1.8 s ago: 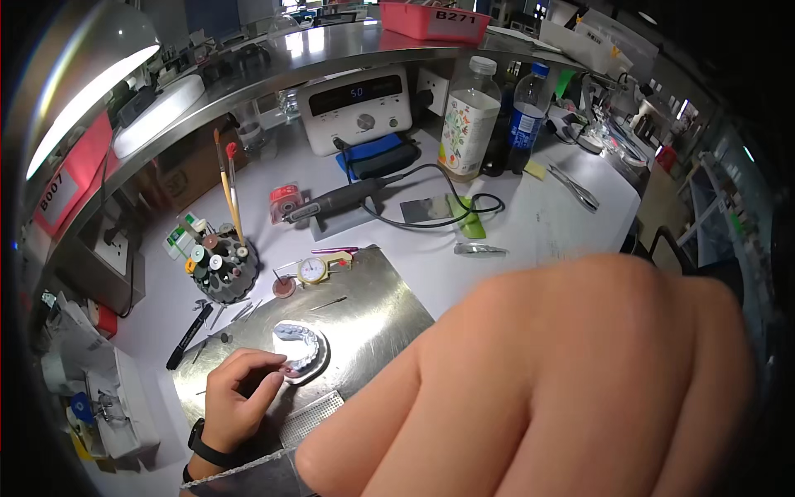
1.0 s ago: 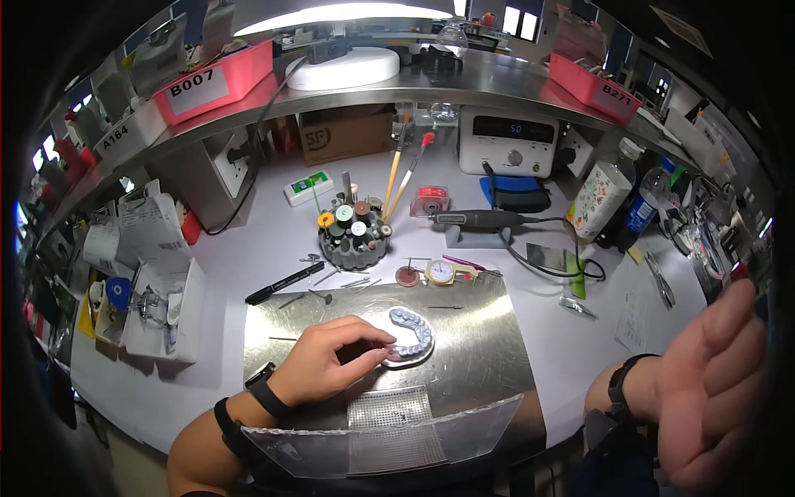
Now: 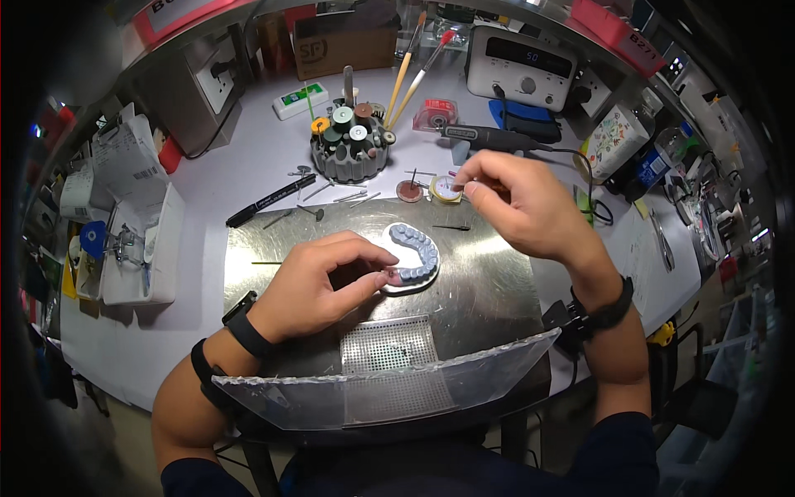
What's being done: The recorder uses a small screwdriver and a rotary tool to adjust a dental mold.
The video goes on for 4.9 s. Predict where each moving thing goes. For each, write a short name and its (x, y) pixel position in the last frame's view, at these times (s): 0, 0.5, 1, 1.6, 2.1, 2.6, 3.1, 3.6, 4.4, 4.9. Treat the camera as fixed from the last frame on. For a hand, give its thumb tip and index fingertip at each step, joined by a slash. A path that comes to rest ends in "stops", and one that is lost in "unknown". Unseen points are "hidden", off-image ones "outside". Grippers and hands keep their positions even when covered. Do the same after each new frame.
blue dental model on white base: (411, 257) (410, 256) (418, 268) (419, 267) (424, 259) (425, 258) (411, 271) (412, 265) (395, 255) (387, 254)
dark grey rotary handpiece: (487, 137) (487, 137) (487, 137) (487, 137) (487, 137) (487, 137) (487, 137) (487, 137) (485, 139) (521, 139)
small metal implant abutment: hidden (391, 276) (391, 284) (397, 282) (397, 297) (395, 296) (395, 277) (389, 273) hidden hidden
left hand: (382, 281)/(388, 264) (389, 303)/(396, 269) (381, 301)/(387, 275) (393, 332)/(394, 265) (392, 321)/(389, 268) (387, 318)/(389, 273) (388, 334)/(381, 263) (387, 318)/(385, 262) (380, 298)/(375, 271) (380, 281)/(374, 262)
right hand: (480, 188)/(471, 183) (466, 215)/(466, 201) (443, 298)/(427, 264) (439, 290)/(432, 264) (443, 284)/(426, 279) (442, 283)/(424, 273) (444, 295)/(429, 254) (441, 294)/(426, 254) (497, 154)/(498, 123) (520, 156)/(522, 125)

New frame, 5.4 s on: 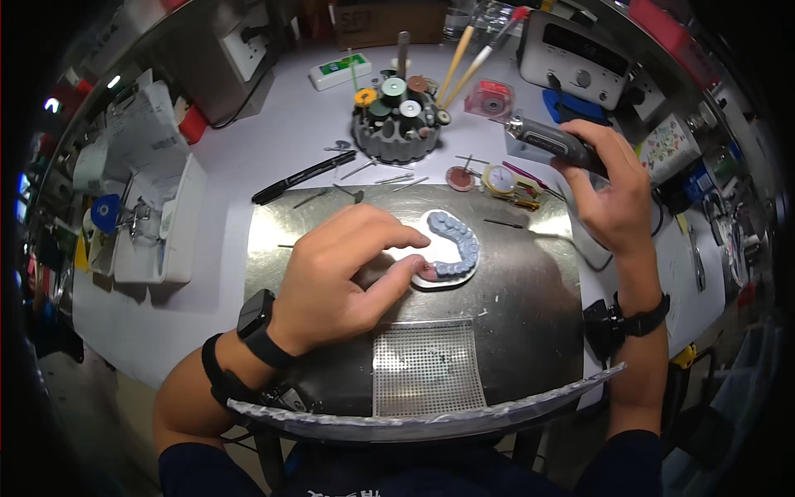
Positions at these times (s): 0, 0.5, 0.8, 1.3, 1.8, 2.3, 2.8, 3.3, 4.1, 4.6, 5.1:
small gold-handled screwdriver: (525, 203) (525, 203) (525, 203) (522, 201) (519, 200) (516, 200) (514, 205) (512, 195) (529, 260) (527, 234) (498, 237)
dark grey rotary handpiece: (559, 144) (544, 131) stops
left hand: (405, 260)/(416, 243) (414, 280)/(422, 263) (414, 281)/(421, 259) (412, 281)/(420, 258) (409, 282)/(420, 256) (412, 286)/(418, 266) (413, 285)/(421, 263) (408, 275)/(420, 251) (399, 263)/(405, 226) (411, 252)/(417, 231) (422, 288)/(419, 244)
right hand: (563, 161)/(569, 129) (560, 147)/(558, 120) (541, 180)/(535, 162) (500, 232)/(502, 217) (530, 209)/(534, 197) (532, 208)/(541, 200) (535, 213)/(540, 202) (533, 204)/(534, 192) (556, 245)/(529, 240) (553, 220)/(525, 212) (521, 232)/(512, 215)

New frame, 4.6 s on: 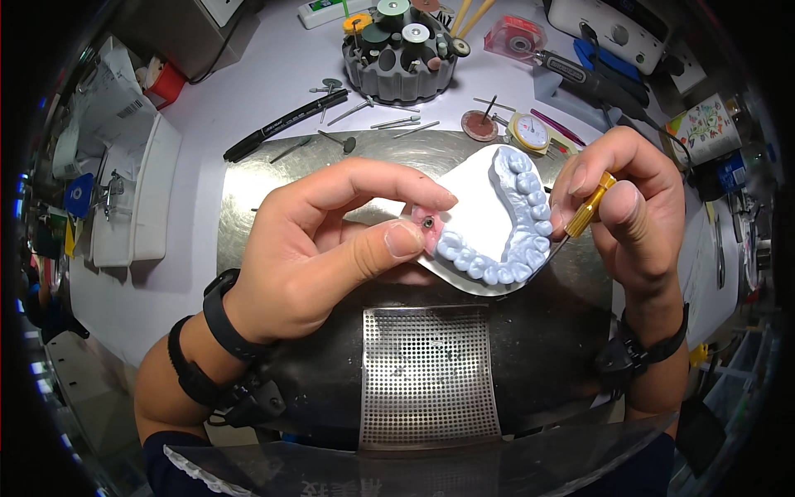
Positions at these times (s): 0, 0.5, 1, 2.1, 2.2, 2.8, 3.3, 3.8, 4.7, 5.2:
blue dental model on white base: (487, 224) (459, 217) (462, 219) (456, 184) (456, 184) (467, 209) (477, 197) (461, 204) stops
small gold-handled screwdriver: (585, 211) (543, 211) (536, 214) (491, 280) (491, 281) (494, 287) hidden hidden hidden hidden
small metal implant abutment: (429, 224) (446, 228) (449, 237) (438, 250) (438, 251) hidden hidden hidden hidden hidden
left hand: (418, 226)/(428, 193) (432, 272)/(430, 209) (437, 294)/(441, 219) (413, 264)/(420, 226) (414, 265)/(422, 227) (428, 288)/(440, 255) (433, 280)/(446, 247) (440, 272)/(443, 235) (419, 267)/(428, 233) (417, 267)/(430, 225)
right hand: (639, 203)/(581, 179) (590, 213)/(565, 181) (561, 222)/(560, 187) (479, 297)/(518, 271) (480, 297)/(519, 271) (488, 298)/(528, 277) (483, 289)/(469, 245) (487, 266)/(461, 232) (481, 281)/(457, 256) (494, 279)/(457, 270)

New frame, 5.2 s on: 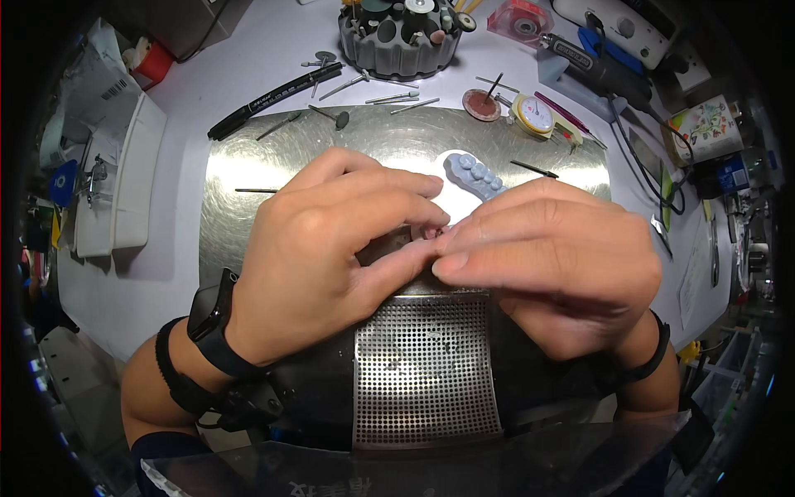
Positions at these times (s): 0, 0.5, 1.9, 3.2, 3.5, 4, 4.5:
blue dental model on white base: (463, 189) (458, 186) (464, 213) (469, 196) stops
small gold-handled screwdriver: hidden (500, 257) (537, 178) (541, 222) (512, 218) (540, 183) hidden
small metal implant abutment: hidden hidden (477, 206) (468, 224) (454, 218) (404, 165) (445, 214)
left hand: (413, 253)/(429, 207) (409, 250)/(425, 206) (412, 246)/(429, 217) (434, 238)/(442, 206) (422, 233)/(434, 204) (377, 166)/(395, 161) (408, 202)/(418, 193)
right hand: (499, 267)/(462, 257) (486, 247)/(460, 234) (515, 201)/(520, 173) (507, 241)/(517, 215) (497, 241)/(503, 218) (547, 187)/(554, 181) (504, 222)/(526, 190)

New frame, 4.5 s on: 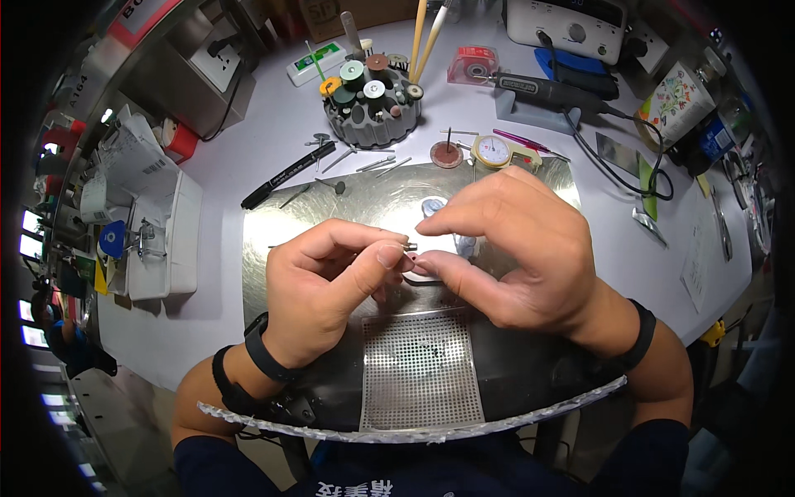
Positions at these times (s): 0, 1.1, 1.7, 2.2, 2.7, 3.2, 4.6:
small metal implant abutment: (410, 247) (417, 263) (325, 180) (359, 86) (286, 171) (288, 104) hidden
left hand: (380, 242)/(391, 236) (403, 278)/(409, 260) (303, 188)/(323, 176) (336, 100)/(356, 92) (251, 191)/(285, 170) (271, 115)/(286, 113) (276, 112)/(317, 95)
right hand: (447, 246)/(451, 220) (446, 264)/(435, 247) (469, 266)/(469, 246) (440, 239)/(441, 228) (545, 209)/(502, 204) (445, 110)/(432, 120) (541, 54)/(498, 48)

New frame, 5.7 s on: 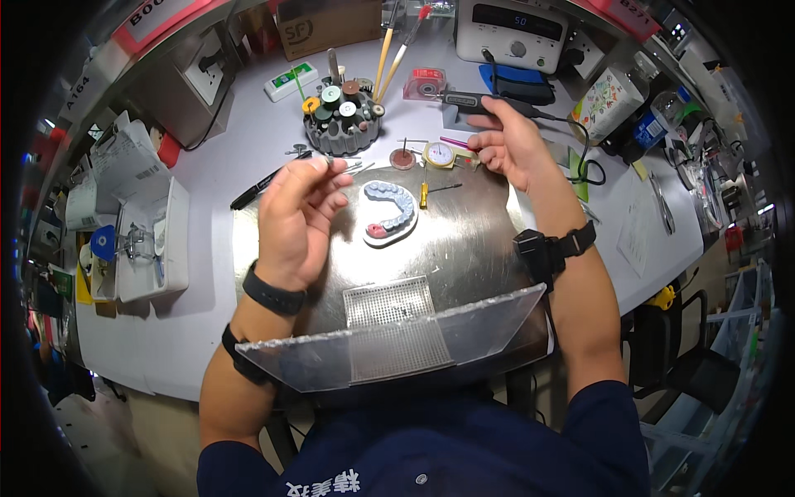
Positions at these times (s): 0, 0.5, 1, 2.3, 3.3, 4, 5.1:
dark grey rotary handpiece: (487, 104) (521, 157) (448, 212) (445, 220) stops
small metal implant abutment: (330, 162) (374, 223) (377, 233) stops
left hand: (313, 164)/(323, 166) (356, 219)/(363, 227) (356, 232)/(367, 229) (360, 223)/(371, 233) stops
right hand: (487, 100)/(471, 120) (484, 148)/(481, 139) (420, 241)/(421, 203) (413, 231)/(423, 202) (414, 231)/(420, 203) stops

